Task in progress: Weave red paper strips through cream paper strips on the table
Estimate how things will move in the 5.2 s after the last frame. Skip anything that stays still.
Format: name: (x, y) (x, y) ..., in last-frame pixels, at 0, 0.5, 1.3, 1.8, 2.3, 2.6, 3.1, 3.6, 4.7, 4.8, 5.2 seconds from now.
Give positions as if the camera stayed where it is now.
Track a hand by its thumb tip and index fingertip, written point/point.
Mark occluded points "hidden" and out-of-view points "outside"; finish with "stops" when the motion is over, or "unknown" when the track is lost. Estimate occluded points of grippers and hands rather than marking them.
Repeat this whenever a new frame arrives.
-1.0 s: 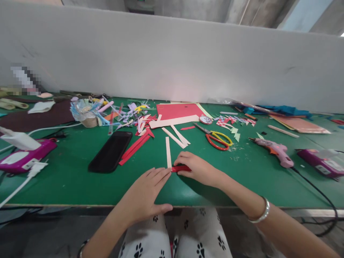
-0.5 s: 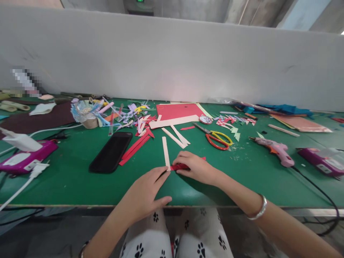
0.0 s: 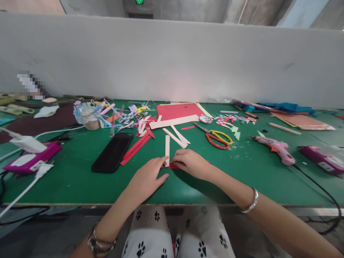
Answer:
folded red paper strip: (178, 166) (180, 169) (186, 168) (193, 168) stops
folded red paper strip: (135, 145) (135, 145) (135, 145) (135, 145) (132, 149) (131, 137) (178, 101) (180, 135) (182, 139) (182, 139) (183, 145)
left hand: (165, 174)/(169, 162) (166, 165)/(169, 163) (167, 180)/(173, 172) (169, 179)/(172, 175) (168, 178)/(171, 174) (169, 178)/(171, 175) (166, 152)/(164, 146) (166, 126)/(173, 126) (174, 127)/(182, 127) (172, 127)/(180, 126) (173, 132)/(176, 131)
right hand: (174, 163)/(171, 166) (173, 158)/(170, 161) (178, 172)/(178, 174) (140, 143)/(134, 140) (138, 146)/(135, 144) (136, 140)/(135, 140) (171, 99)/(172, 104) (201, 111)/(205, 109) (178, 138)/(180, 143) (179, 136)/(181, 142) (180, 135)/(183, 140)

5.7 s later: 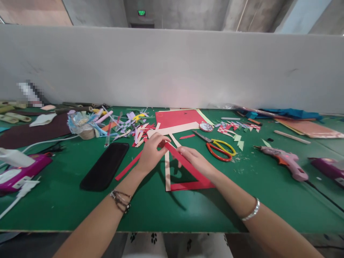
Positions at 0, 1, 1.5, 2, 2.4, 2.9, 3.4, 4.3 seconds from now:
folded cream paper strip: (168, 171) (168, 171) (167, 170) (168, 171) (169, 172) (169, 173) (173, 173) (175, 170)
folded red paper strip: (186, 163) (192, 161) (178, 146) (177, 150) (178, 151) (177, 152) (178, 156) (180, 159)
left hand: (168, 144)/(170, 144) (167, 154)/(165, 153) (170, 152)/(170, 142) (170, 153)/(172, 142) (171, 153)/(173, 142) (171, 150)/(174, 150) (169, 146)/(171, 151) (167, 145)/(166, 150)
right hand: (179, 147)/(174, 157) (182, 148)/(185, 154) (180, 147)/(181, 152) (176, 150)/(178, 156) (176, 152)/(179, 159) (176, 154)/(177, 160) (177, 156)/(179, 161) (180, 160)/(178, 164)

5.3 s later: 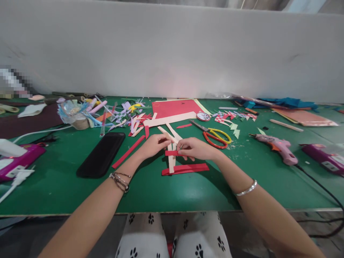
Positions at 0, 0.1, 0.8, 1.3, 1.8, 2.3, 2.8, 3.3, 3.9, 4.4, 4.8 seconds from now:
folded cream paper strip: (171, 156) (170, 152) (171, 154) (173, 147) (175, 150) (175, 152) (174, 153) (172, 156) (170, 157) (171, 162) (167, 159)
folded red paper strip: (186, 169) (186, 169) (186, 169) (186, 169) (186, 169) (186, 169) (186, 174) (184, 178) (180, 181) stops
folded red paper strip: (177, 153) (177, 155) (180, 164) (181, 165) (191, 165) (189, 169) (185, 169) (184, 174) (180, 175) (180, 171) (182, 172)
left hand: (171, 142)/(173, 145) (171, 141)/(173, 143) (169, 143)/(172, 146) (178, 172)/(181, 160) (178, 174)/(179, 167) (176, 174)/(177, 167) (177, 173)/(177, 169) (177, 179)/(179, 173) (175, 179)/(176, 174) (164, 184)/(164, 175) (162, 183)/(168, 177)
right hand: (179, 153)/(179, 155) (180, 156)/(180, 157) (186, 164)/(182, 165) (184, 166)/(183, 167) (180, 183)/(178, 163) (179, 182)/(175, 164) (184, 176)/(178, 165) (183, 177)/(181, 176) (185, 171)/(184, 177) (177, 175)/(175, 170) (172, 185)/(166, 174)

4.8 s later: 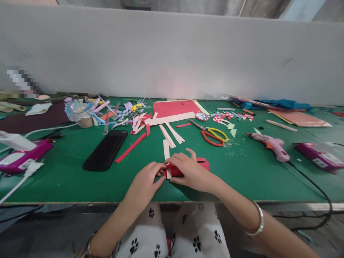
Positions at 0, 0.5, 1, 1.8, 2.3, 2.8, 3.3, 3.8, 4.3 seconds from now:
left hand: (162, 176)/(167, 171) (164, 176)/(169, 169) (170, 170)/(170, 163) (166, 171)/(169, 163) (167, 169)/(169, 165) (169, 174)/(170, 166) (168, 174)/(169, 166) (165, 172)/(168, 165) (164, 170)/(166, 166)
right hand: (171, 179)/(166, 168) (172, 175)/(169, 169) (172, 172)/(170, 172) (174, 165)/(177, 169) (173, 167)/(172, 168) (175, 173)/(172, 166) (177, 185)/(174, 173) (179, 184)/(174, 174) (174, 176)/(168, 168)

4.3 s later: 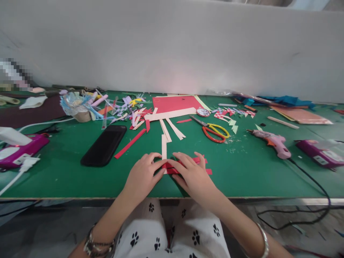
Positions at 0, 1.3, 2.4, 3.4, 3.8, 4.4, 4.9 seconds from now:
folded red paper strip: (182, 171) (182, 171) (182, 171) (182, 171) (182, 171) (180, 164) (186, 159)
folded red paper strip: (187, 162) (182, 165) (185, 166) (185, 166) (185, 166) (180, 160) (185, 153)
left hand: (164, 166)/(167, 162) (166, 171)/(167, 163) (158, 209)/(168, 174) (156, 208)/(167, 173) (154, 206)/(167, 174) (169, 205)/(170, 173) (165, 175)/(167, 160)
right hand: (175, 172)/(168, 165) (170, 171)/(166, 169) (173, 193)/(171, 167) (194, 164)/(197, 171) (204, 160)/(202, 163) (184, 165)/(179, 159) (166, 131)/(167, 128)

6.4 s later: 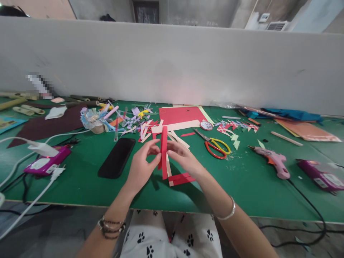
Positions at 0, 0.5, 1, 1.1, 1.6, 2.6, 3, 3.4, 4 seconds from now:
folded red paper strip: (164, 152) (170, 142) (175, 144) (178, 140) (177, 142) (178, 141) (177, 141) (176, 143) (176, 144)
left hand: (159, 152)/(159, 141) (168, 144)/(169, 139) (166, 142)/(169, 140) (168, 147)/(169, 145) (166, 150)/(165, 151) (166, 152)/(163, 154) (167, 151)/(166, 151) stops
right hand: (167, 151)/(164, 144) (171, 148)/(174, 146) (182, 148)/(184, 149) (185, 146)/(188, 147) (184, 145)/(184, 145) (186, 145)/(185, 146) (185, 147)/(184, 147) stops

